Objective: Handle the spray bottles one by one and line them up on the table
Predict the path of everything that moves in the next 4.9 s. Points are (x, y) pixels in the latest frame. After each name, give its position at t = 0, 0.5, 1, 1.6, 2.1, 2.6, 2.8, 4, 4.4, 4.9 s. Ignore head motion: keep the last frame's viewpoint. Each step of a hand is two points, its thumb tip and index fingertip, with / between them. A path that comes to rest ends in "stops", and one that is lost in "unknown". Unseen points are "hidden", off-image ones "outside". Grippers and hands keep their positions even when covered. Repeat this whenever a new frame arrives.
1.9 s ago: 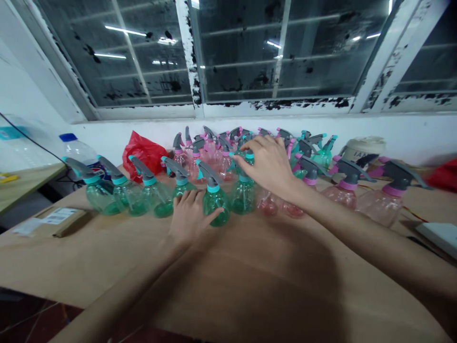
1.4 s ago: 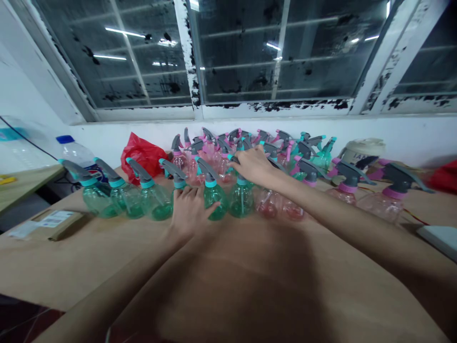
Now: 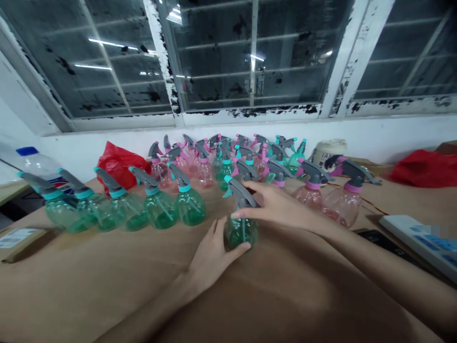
green spray bottle: (242, 221) (257, 219) (254, 214) (254, 221) (252, 221) (253, 221) stops
left hand: (247, 243)/(234, 220) (259, 247)/(247, 214) (242, 249)/(243, 231) (231, 240)/(232, 224) stops
right hand: (235, 215)/(233, 196) (247, 199)/(242, 188) (247, 201)/(238, 188) (241, 203)/(243, 210) (241, 209)/(233, 196) (242, 210)/(231, 199) (241, 209)/(235, 202) (242, 208)/(233, 195) (244, 207)/(244, 209) (241, 207)/(236, 196)

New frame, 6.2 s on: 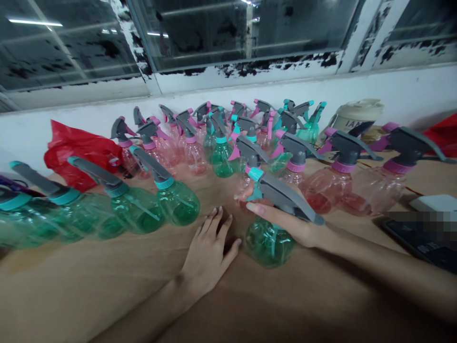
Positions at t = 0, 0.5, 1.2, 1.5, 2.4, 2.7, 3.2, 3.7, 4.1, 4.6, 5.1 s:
green spray bottle: (272, 227) (271, 228) (273, 229) (274, 230) (253, 242) (233, 241) (229, 268) (234, 271) (235, 276) (229, 235) (216, 198)
left hand: (236, 239)/(233, 218) (235, 239)/(231, 218) (236, 239)/(232, 218) (235, 240)/(232, 218) (233, 263)/(228, 224) (234, 273)/(218, 228) (236, 284)/(221, 231) (245, 299)/(224, 228) (245, 302)/(226, 235) (234, 272)/(217, 227) (208, 250)/(200, 225)
right hand: (251, 210)/(247, 205) (249, 213)/(243, 198) (251, 209)/(255, 214) (252, 213)/(248, 207) (230, 220)/(224, 197) (202, 226)/(201, 204) (202, 243)/(196, 226) (203, 245)/(211, 245) (201, 258)/(195, 228) (218, 263)/(224, 220) (206, 211)/(222, 183)

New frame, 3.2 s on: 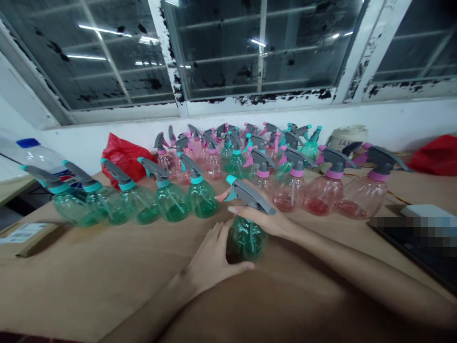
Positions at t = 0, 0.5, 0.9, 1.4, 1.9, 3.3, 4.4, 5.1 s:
green spray bottle: (249, 226) (252, 231) (252, 232) (244, 219) (234, 193) (232, 186) stops
pink spray bottle: (261, 183) (261, 183) (261, 183) (261, 183) (261, 183) (262, 184) (291, 228) (290, 213)
left hand: (248, 262)/(237, 220) (256, 272)/(240, 215) (255, 273)/(240, 222) (247, 251)/(234, 215) (226, 233)/(220, 214) (243, 218)/(242, 209) (296, 260)/(276, 218) (269, 265)/(262, 219)
right hand: (231, 211)/(228, 199) (231, 212)/(234, 217) (231, 218)/(225, 204) (238, 233)/(241, 206) (227, 201)/(239, 182) (254, 183)/(267, 174) (282, 219)/(274, 186) (276, 201)/(262, 190)

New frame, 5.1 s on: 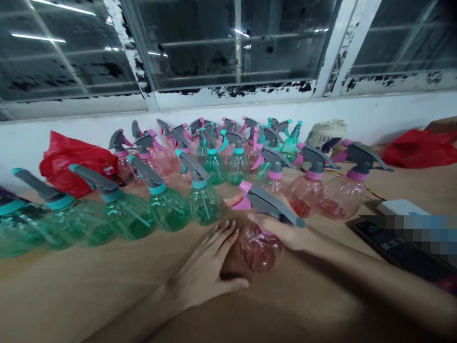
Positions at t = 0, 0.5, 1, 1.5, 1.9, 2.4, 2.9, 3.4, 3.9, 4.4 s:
right hand: (249, 218)/(232, 205) (248, 215)/(245, 219) (243, 218)/(233, 203) (243, 219)/(232, 200) (244, 220)/(233, 203) (245, 217)/(245, 220) (243, 217)/(234, 208) (243, 219)/(235, 207) (242, 214)/(241, 217) (243, 220)/(233, 205)

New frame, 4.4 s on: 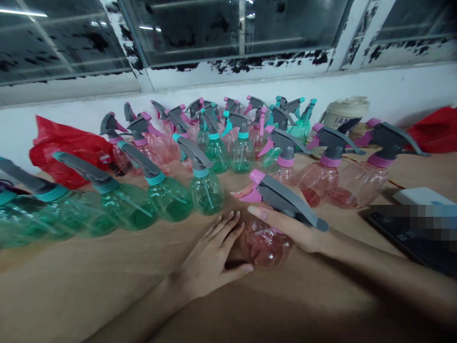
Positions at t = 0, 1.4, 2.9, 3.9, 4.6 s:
pink spray bottle: (271, 227) (272, 228) (273, 227) (271, 223) (242, 180)
left hand: (252, 269)/(245, 226) (252, 271)/(247, 225) (251, 268)/(245, 225) (250, 261)/(240, 227) (243, 256)/(236, 234)
right hand: (251, 213)/(238, 195) (253, 210)/(250, 212) (251, 211)/(253, 212) (264, 235)/(269, 210) (231, 184)/(250, 168)

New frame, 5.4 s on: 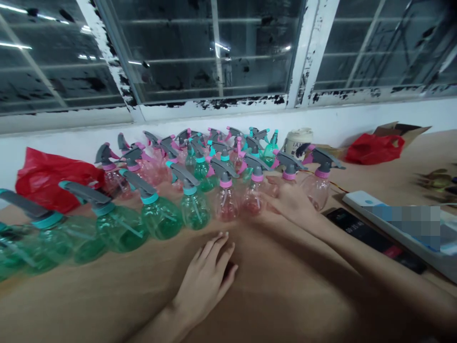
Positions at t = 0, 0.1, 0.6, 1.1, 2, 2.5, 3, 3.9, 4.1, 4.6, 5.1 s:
pink spray bottle: (254, 190) (254, 190) (265, 197) (257, 240) (243, 257) (255, 240) (255, 233) (256, 219) stops
left hand: (234, 265)/(234, 246) (236, 266)/(237, 248) (241, 256)/(245, 238) (261, 266)/(241, 222) (255, 289)/(242, 241) (245, 291)/(238, 238) (243, 282)/(240, 244) (240, 276)/(239, 244) (240, 275)/(240, 245) (245, 270)/(244, 244) (245, 270)/(244, 242)
right hand: (259, 191)/(265, 178) (254, 190)/(264, 178) (257, 201)/(269, 190) (253, 251)/(267, 229) (236, 238)/(229, 232) (248, 224)/(253, 238) unknown

